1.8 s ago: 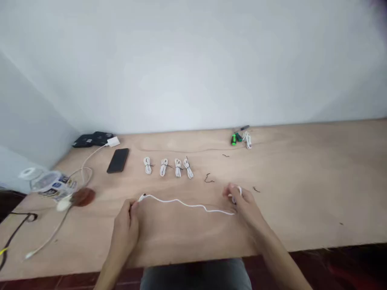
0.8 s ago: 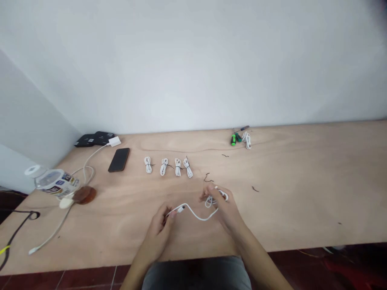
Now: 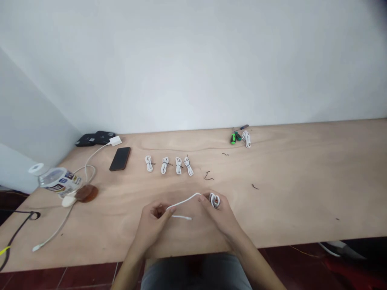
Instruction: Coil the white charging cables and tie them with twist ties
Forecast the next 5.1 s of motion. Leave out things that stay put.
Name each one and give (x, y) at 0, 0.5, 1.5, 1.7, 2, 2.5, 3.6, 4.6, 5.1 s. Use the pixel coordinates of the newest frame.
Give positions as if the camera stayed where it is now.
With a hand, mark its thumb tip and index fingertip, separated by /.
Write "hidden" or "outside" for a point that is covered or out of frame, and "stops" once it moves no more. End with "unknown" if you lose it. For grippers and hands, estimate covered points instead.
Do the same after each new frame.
white charging cable: (198, 198) (200, 204) (193, 213) (194, 202) (195, 179) (195, 176) (192, 175) (187, 170) (189, 170)
black twist tie: (208, 176) (208, 176) (208, 176) (208, 176) (206, 172) (204, 167) (200, 165) (186, 175) (186, 175)
left hand: (175, 207)/(173, 209) (191, 226)/(201, 223) (197, 213)/(188, 228) (200, 197)/(197, 211) (200, 182)/(191, 191) (193, 177)/(187, 190) (192, 178)/(192, 187) (184, 170)/(186, 180) (186, 173)/(187, 182)
right hand: (199, 196)/(200, 203) (195, 194)/(194, 198) (191, 195)/(198, 207) (192, 182)/(202, 194) (195, 170)/(193, 175) (205, 165)/(203, 168) (202, 168)/(204, 171) (189, 178)/(190, 178) (190, 177)/(194, 171)

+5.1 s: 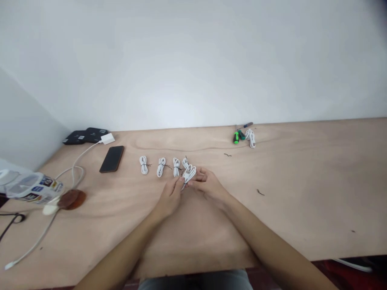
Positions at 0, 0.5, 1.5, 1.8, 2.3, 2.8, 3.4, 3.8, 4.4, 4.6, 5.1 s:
white charging cable: (188, 175) (190, 180) (189, 172) (189, 174) (186, 171) (187, 173) (197, 169) (204, 166) stops
white charging cable: (143, 165) (143, 165) (143, 165) (143, 165) (143, 165) (143, 165) (143, 165) (143, 163) (173, 181) (177, 184) (177, 187)
black twist tie: (184, 180) (184, 185) (188, 178) (189, 177) (187, 175) (188, 177) (198, 171) (204, 166) stops
black twist tie: (145, 165) (145, 165) (145, 165) (145, 165) (145, 165) (145, 165) (145, 165) (145, 164) (178, 183) (181, 187) (181, 188)
right hand: (188, 184)/(193, 176) (187, 188)/(185, 184) (191, 178)/(189, 176) (193, 176)/(189, 176) (194, 173)/(189, 174) (190, 180)/(190, 179) (201, 171)/(198, 171) (209, 167)/(206, 167) (188, 183)/(184, 180) (185, 189)/(182, 188) (186, 189)/(187, 191)

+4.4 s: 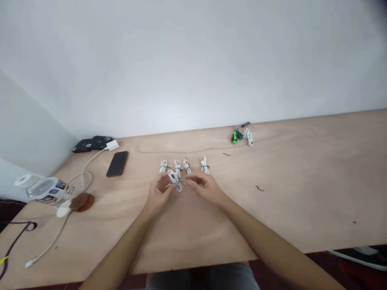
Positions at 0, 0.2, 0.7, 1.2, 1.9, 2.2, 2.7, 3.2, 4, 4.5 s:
white charging cable: (175, 180) (178, 183) (178, 185) (181, 189) (186, 192) (181, 184) (183, 178) (182, 183) (180, 183) (182, 186)
black twist tie: (180, 182) (182, 185) (182, 186) (184, 190) (186, 190) (184, 186) (183, 183) (184, 185) (184, 186) (184, 188)
left hand: (177, 184)/(174, 177) (180, 187)/(176, 180) (179, 187)/(181, 179) (183, 190)/(185, 183) (188, 194)/(195, 192) (183, 187)/(184, 183) (182, 185)/(179, 185) (182, 186)/(179, 186) (182, 185)/(181, 183) (185, 191)/(187, 182)
right hand: (188, 181)/(185, 179) (185, 187)/(183, 186) (187, 187)/(188, 189) (187, 191)/(187, 193) (187, 187)/(189, 191) (188, 183)/(192, 180) (186, 184)/(184, 186) (188, 182)/(187, 184) (191, 183)/(187, 182) (190, 189)/(184, 190)

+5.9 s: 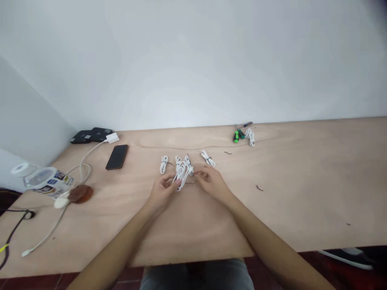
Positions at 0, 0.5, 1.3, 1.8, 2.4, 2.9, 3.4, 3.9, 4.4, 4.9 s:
white charging cable: (183, 176) (189, 195) (187, 197) (195, 203) (196, 191) (187, 195) (187, 194) (184, 200) (189, 202) (192, 210)
left hand: (182, 181)/(183, 176) (183, 196)/(187, 195) (121, 192)/(123, 190) (97, 199)/(92, 203) (137, 205)/(134, 203) (184, 227)/(187, 223) (175, 220)/(178, 213) (175, 211)/(178, 206) (176, 217)/(177, 218) (171, 209)/(174, 212)
right hand: (195, 176)/(192, 174) (195, 192)/(193, 194) (258, 185)/(252, 182) (304, 188)/(305, 185) (257, 206)/(261, 199) (191, 229)/(185, 223) (205, 215)/(200, 208) (198, 216)/(198, 211) (199, 209)/(199, 200) (190, 222)/(203, 212)

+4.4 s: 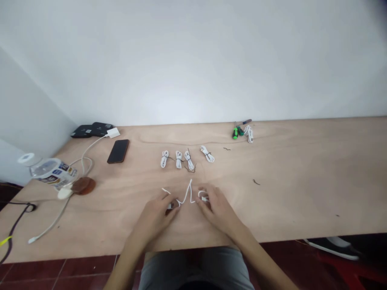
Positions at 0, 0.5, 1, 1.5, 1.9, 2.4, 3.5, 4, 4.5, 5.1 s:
white charging cable: (189, 194) (192, 201) (186, 205) (195, 197) (201, 181) (190, 177) (190, 168) (176, 157) (186, 161) (175, 157)
black twist tie: (193, 169) (193, 169) (193, 169) (193, 169) (193, 169) (193, 169) (193, 169) (190, 175) (191, 172) (193, 161)
left hand: (177, 207)/(178, 208) (172, 199)/(175, 203) (176, 193)/(180, 203) (188, 196)/(192, 191) (185, 177)/(192, 184) (189, 171)/(184, 187) (188, 172)/(187, 179) (176, 160)/(175, 169) (184, 165)/(185, 173) (178, 161)/(179, 168)
right hand: (198, 200)/(198, 192) (190, 211)/(202, 202) (180, 206)/(185, 198) (193, 191)/(184, 195) (198, 166)/(193, 177) (189, 168)/(187, 170) (196, 163)/(192, 164) (196, 174)/(194, 176) (193, 173)/(193, 176) (197, 163)/(196, 166)

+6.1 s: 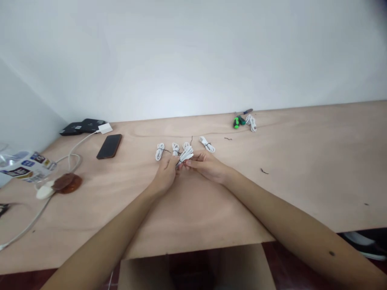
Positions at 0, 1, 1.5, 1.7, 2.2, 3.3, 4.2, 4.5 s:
black twist tie: (180, 162) (181, 162) (182, 163) (181, 161) (187, 160) (183, 163) (186, 156) (184, 155)
left hand: (180, 156)/(181, 169) (185, 157)/(185, 167) (183, 154)/(184, 166) (184, 154)/(182, 165) (186, 155)/(189, 166) (183, 156)/(186, 166) (187, 155)/(190, 159) (185, 155)/(187, 158)
right hand: (186, 163)/(183, 165) (188, 157)/(187, 153) (189, 153)/(188, 154) (189, 155)/(187, 151) (190, 157)/(190, 156) (188, 157)/(187, 154) (189, 153)/(190, 153) (188, 154)/(189, 152)

